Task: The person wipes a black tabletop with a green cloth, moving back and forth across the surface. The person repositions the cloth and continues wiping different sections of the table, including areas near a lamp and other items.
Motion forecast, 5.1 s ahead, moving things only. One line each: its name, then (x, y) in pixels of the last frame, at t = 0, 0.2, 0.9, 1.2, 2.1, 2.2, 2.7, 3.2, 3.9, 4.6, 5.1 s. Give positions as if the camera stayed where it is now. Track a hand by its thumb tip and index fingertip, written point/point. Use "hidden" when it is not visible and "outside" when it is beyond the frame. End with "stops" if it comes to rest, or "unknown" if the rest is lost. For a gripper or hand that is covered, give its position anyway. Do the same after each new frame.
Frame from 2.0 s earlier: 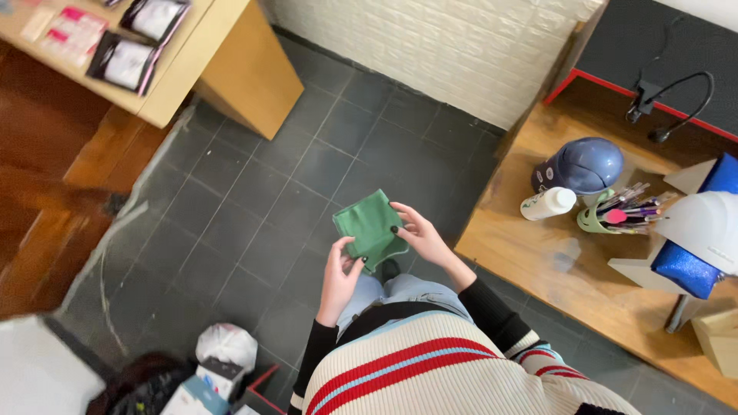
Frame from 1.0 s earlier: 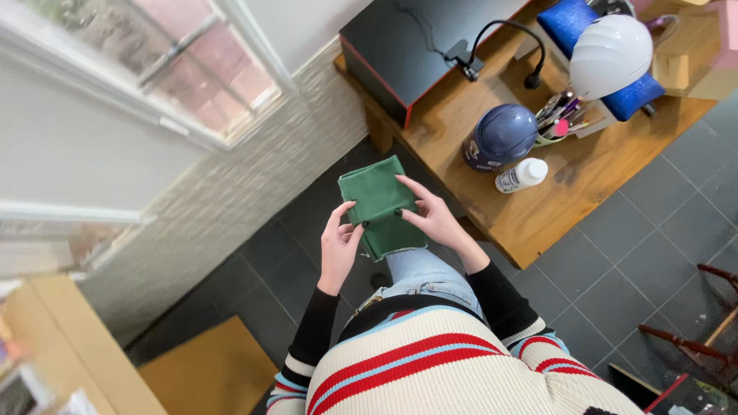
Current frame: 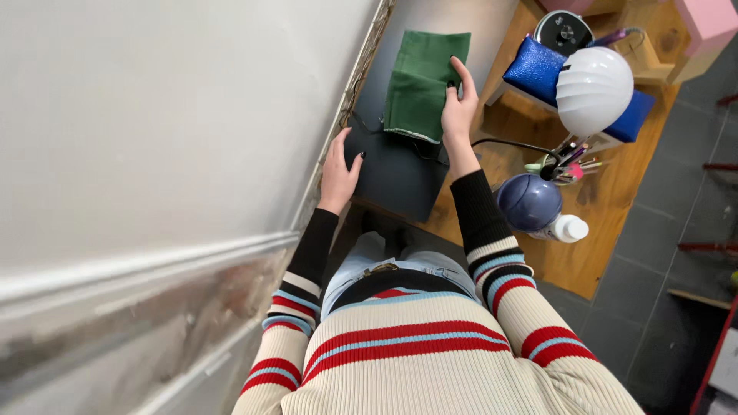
green cloth: (423, 85) (427, 79) (460, 74) (447, 46) (433, 67) (433, 67) (430, 73) (395, 49) (408, 73) (448, 39) (405, 40)
left hand: (361, 155)/(352, 129) (358, 143)/(351, 120) (358, 142)/(349, 122) (358, 141)/(349, 120) (382, 117)/(377, 92) (404, 109)/(399, 77) (457, 86)/(451, 50) (425, 56)/(414, 25) (433, 90)/(433, 57) (469, 51)/(472, 26) (430, 44)/(424, 19)
right hand: (451, 88)/(453, 57) (455, 79)/(454, 54) (437, 59)/(463, 40) (427, 32)/(451, 11) (418, 116)/(421, 92) (430, 148)/(429, 127) (455, 191)/(461, 172) (449, 184)/(457, 167) (448, 184)/(455, 167) (450, 182)/(458, 165) (453, 181)/(461, 166)

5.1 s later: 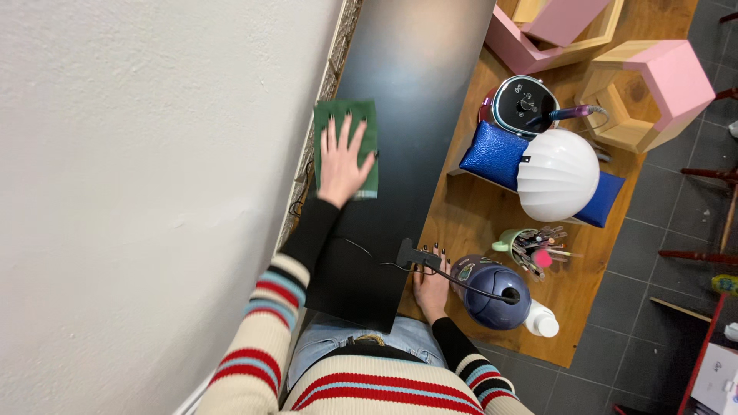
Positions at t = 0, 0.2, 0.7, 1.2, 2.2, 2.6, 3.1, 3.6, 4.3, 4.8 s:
green cloth: (347, 149) (371, 105) (413, 182) (412, 171) (363, 130) (342, 199) (362, 92) (416, 74) (413, 77) (376, 78)
left hand: (375, 152)/(367, 123) (402, 110)/(391, 76) (433, 205)/(446, 171) (436, 192)/(443, 159) (391, 137)/(386, 104) (369, 211)/(364, 177) (390, 101)/(383, 67) (444, 87)/(447, 53) (442, 81)/(433, 45) (409, 85)/(402, 51)

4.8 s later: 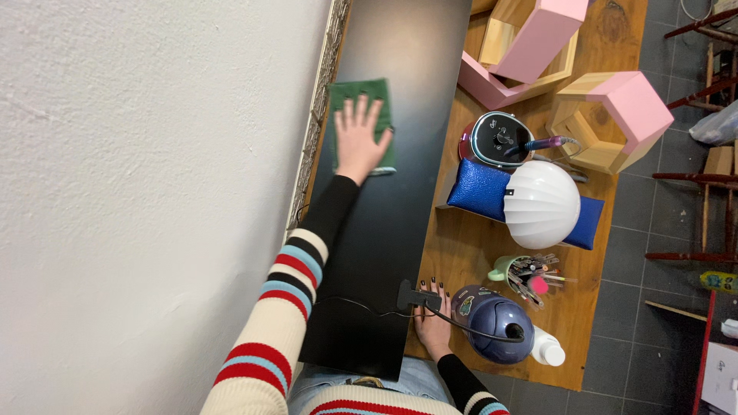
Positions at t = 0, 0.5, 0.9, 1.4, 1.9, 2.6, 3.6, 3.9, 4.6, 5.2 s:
green cloth: (361, 127) (405, 129) (417, 164) (385, 85) (391, 100) (421, 166) (401, 97) (415, 167) (436, 102) (365, 65)
left hand: (393, 132)/(383, 100) (434, 132)/(422, 102) (446, 173)/(442, 140) (417, 87)/(404, 55) (419, 103)/(408, 71) (448, 173)/(446, 140) (429, 101)/(418, 70) (445, 176)/(442, 145) (465, 111)/(462, 79) (395, 63)/(385, 35)

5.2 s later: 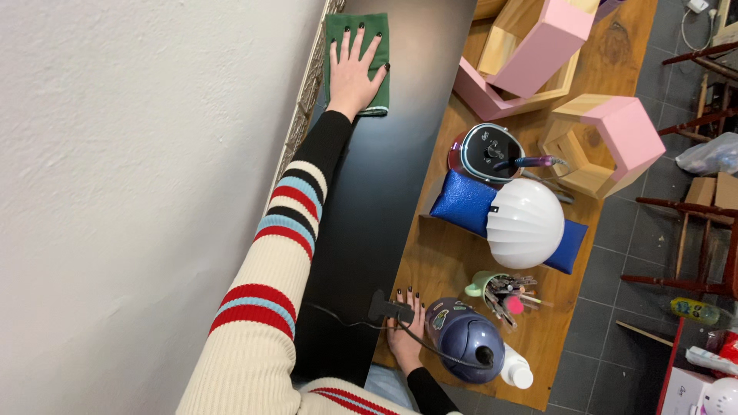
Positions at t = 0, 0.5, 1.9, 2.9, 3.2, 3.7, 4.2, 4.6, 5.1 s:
green cloth: (356, 63) (327, 196) (409, 140) (296, 243) (341, 246) (336, 251) (326, 171) (378, 163) (367, 257)
left hand: (387, 65)/(380, 34) (351, 201)/(345, 172) (437, 154)/(437, 121) (325, 255)/(318, 223) (367, 260)/(361, 227) (363, 269)/(362, 236) (356, 179)/(347, 148) (406, 169)/(402, 137) (386, 280)/(394, 250)

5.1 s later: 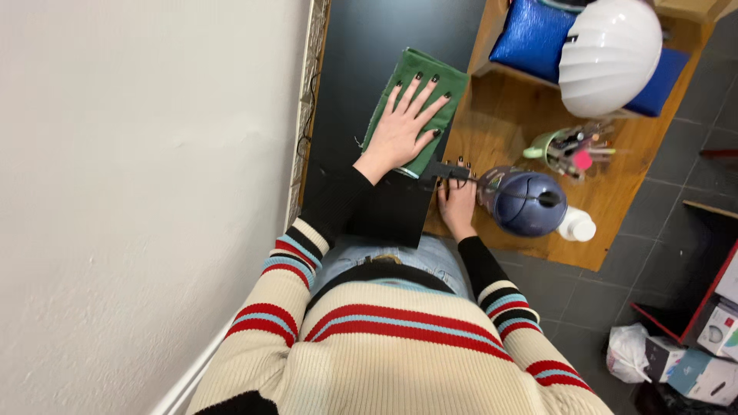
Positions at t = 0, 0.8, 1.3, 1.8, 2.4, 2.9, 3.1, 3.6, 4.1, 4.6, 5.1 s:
green cloth: (415, 112) (400, 124) (400, 124) (404, 111) (387, 183) (365, 175) (377, 204) (358, 150) (370, 218) (340, 216) (407, 209)
thin black lamp cord: (376, 175) (376, 175) (358, 179) (370, 167) (363, 150) (288, 254) stops
left hand: (438, 132)/(447, 95) (347, 184)/(345, 173) (349, 171)/(343, 170) (364, 129)/(365, 131) (370, 103)/(366, 105) (298, 181)/(290, 163) (304, 196)/(297, 177) (289, 201)/(299, 178) (281, 209)/(306, 187) (274, 217)/(296, 192) (296, 209)/(306, 191)
right hand: (443, 187)/(453, 164) (379, 231)/(372, 224) (360, 225)/(349, 215) (376, 132)/(387, 99) (358, 187)/(358, 158) (338, 175)/(329, 148) (347, 217)/(329, 194) (321, 166)/(314, 129) (348, 242)/(324, 212) (322, 240)/(291, 216) (385, 224)/(383, 188)

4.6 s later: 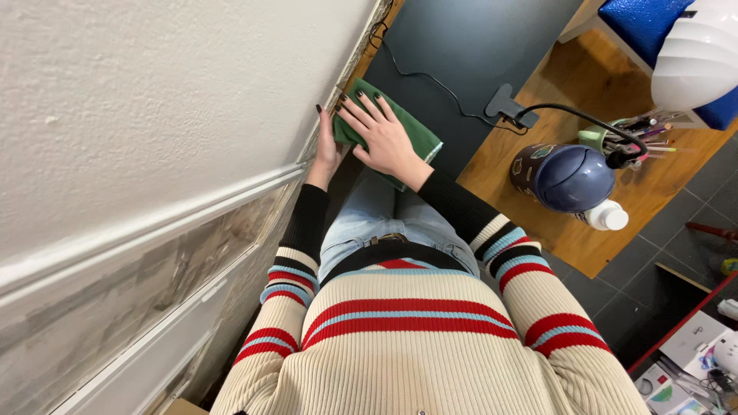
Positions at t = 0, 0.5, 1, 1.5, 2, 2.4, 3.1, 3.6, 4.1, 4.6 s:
green cloth: (385, 133) (455, 149) (408, 99) (407, 78) (441, 40) (397, 94) (394, 107) (426, 144) (437, 156) (392, 128)
left hand: (318, 109)/(346, 96) (341, 111)/(354, 99) (335, 115)/(343, 101) (335, 121)/(348, 105) (335, 119)/(349, 104) (336, 121)/(350, 107) (331, 118)/(352, 105) (341, 120)/(348, 105) (336, 121)/(349, 104) (330, 119)/(352, 107)
right hand: (359, 150)/(339, 111) (430, 155)/(444, 115) (367, 115)/(362, 65) (369, 84)/(374, 35) (393, 58)/(397, 9) (358, 97)/(366, 53) (357, 122)/(355, 76) (392, 167)/(373, 129) (403, 172)/(386, 141) (355, 148)/(344, 106)

